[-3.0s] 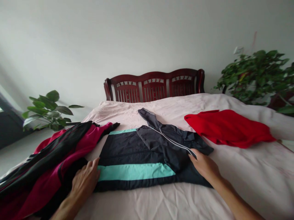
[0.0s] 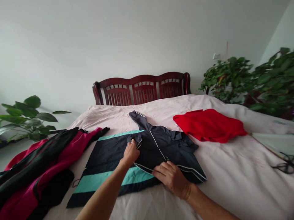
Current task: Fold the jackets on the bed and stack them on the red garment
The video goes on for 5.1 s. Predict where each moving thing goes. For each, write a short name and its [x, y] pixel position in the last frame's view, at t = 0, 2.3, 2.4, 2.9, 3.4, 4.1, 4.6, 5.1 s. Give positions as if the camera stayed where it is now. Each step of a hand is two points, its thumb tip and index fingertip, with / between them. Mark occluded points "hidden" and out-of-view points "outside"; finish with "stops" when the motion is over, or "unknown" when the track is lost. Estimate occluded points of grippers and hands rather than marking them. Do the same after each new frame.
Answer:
left hand: [138, 151]/[137, 140] [79, 184]/[83, 175] [88, 179]/[91, 170] [102, 189]/[106, 172] [88, 186]/[93, 172] [80, 179]/[78, 181] [81, 175]/[81, 176] [105, 166]/[105, 154]
right hand: [157, 173]/[152, 173] [188, 152]/[182, 150] [190, 146]/[184, 145] [174, 165]/[169, 159] [148, 172]/[144, 159] [152, 170]/[150, 156] [152, 169]/[150, 156] [139, 163]/[139, 150]

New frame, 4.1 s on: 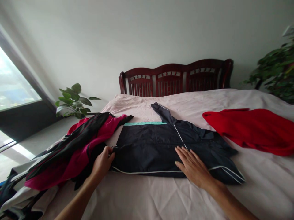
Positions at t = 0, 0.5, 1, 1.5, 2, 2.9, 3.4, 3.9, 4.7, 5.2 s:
left hand: [114, 153]/[112, 155] [114, 151]/[114, 151] [133, 148]/[133, 138] [135, 159]/[137, 148] [132, 158]/[133, 147] [150, 133]/[149, 128] [133, 127]/[133, 125] unknown
right hand: [177, 163]/[174, 149] [176, 162]/[174, 149] [164, 153]/[164, 142] [178, 161]/[175, 149] [201, 163]/[198, 149] [166, 128]/[166, 124] [175, 123]/[176, 121] [174, 124]/[175, 120] [190, 136]/[188, 135] [195, 136]/[190, 136]

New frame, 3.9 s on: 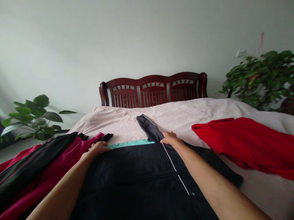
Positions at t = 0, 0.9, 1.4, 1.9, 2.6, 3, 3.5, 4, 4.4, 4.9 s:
navy jacket with teal panels and white piping: [153, 181] [155, 195] [156, 196] [155, 194] [156, 199] [157, 198] [156, 199] [155, 198] stops
right hand: [162, 141]/[163, 136] [183, 159]/[181, 158] [189, 160]/[183, 160] [157, 140]/[156, 139] [181, 174]/[167, 165] [188, 168]/[181, 164] [179, 155]/[176, 155] [172, 189]/[163, 189] [183, 153]/[180, 152] [174, 149]/[175, 153]

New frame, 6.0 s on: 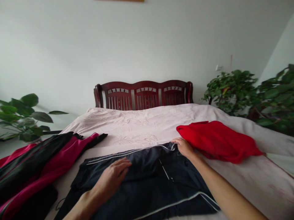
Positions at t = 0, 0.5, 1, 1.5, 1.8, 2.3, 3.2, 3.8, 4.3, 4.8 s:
navy jacket with teal panels and white piping: [145, 182] [144, 180] [143, 181] [143, 181] [143, 181] [142, 183] [140, 184] [143, 181] stops
left hand: [126, 168]/[131, 163] [155, 177]/[160, 167] [153, 180]/[158, 168] [99, 173]/[101, 163] [82, 179]/[80, 173] [77, 199]/[74, 197] [103, 176]/[104, 164] [108, 175]/[107, 164] [154, 171]/[153, 158] [153, 175]/[156, 170]
right hand: [179, 145]/[170, 141] [178, 146]/[171, 145] [154, 154]/[152, 147] [158, 153]/[156, 146] [145, 172]/[144, 175] [139, 180]/[143, 177] [122, 183]/[124, 162] [166, 149]/[162, 148] [176, 148]/[170, 147] [176, 148]/[171, 147]

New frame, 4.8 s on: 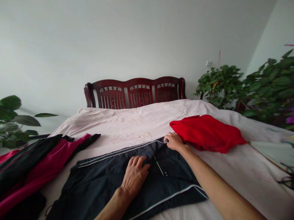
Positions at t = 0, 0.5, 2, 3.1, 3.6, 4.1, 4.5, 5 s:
navy jacket with teal panels and white piping: [137, 178] [137, 179] [138, 178] [131, 184] [132, 181] [134, 181] [138, 180] [137, 180]
left hand: [147, 171]/[150, 166] [150, 165]/[150, 169] [105, 169]/[105, 158] [63, 195]/[68, 189] [74, 174]/[74, 172] [70, 170]/[69, 166] [98, 182]/[99, 169] [72, 194]/[68, 185]
right hand: [169, 143]/[164, 143] [159, 140]/[159, 142] [176, 140]/[172, 140] [178, 174]/[175, 165] [179, 175]/[175, 168] [179, 176]/[175, 168] [159, 190]/[154, 175] [161, 190]/[156, 176]

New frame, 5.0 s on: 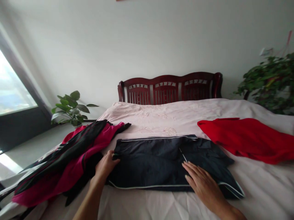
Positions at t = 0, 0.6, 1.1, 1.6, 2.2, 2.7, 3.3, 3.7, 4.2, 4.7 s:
left hand: [118, 159]/[115, 153] [117, 157]/[117, 155] [142, 165]/[144, 154] [141, 164]/[141, 153] unknown
right hand: [186, 176]/[181, 165] [186, 176]/[181, 164] [175, 187]/[169, 169] [200, 183]/[197, 167] [201, 182]/[198, 168] [202, 182]/[197, 170] [202, 183]/[196, 169] [203, 183]/[196, 172] [202, 183]/[196, 170] [191, 171]/[186, 160]

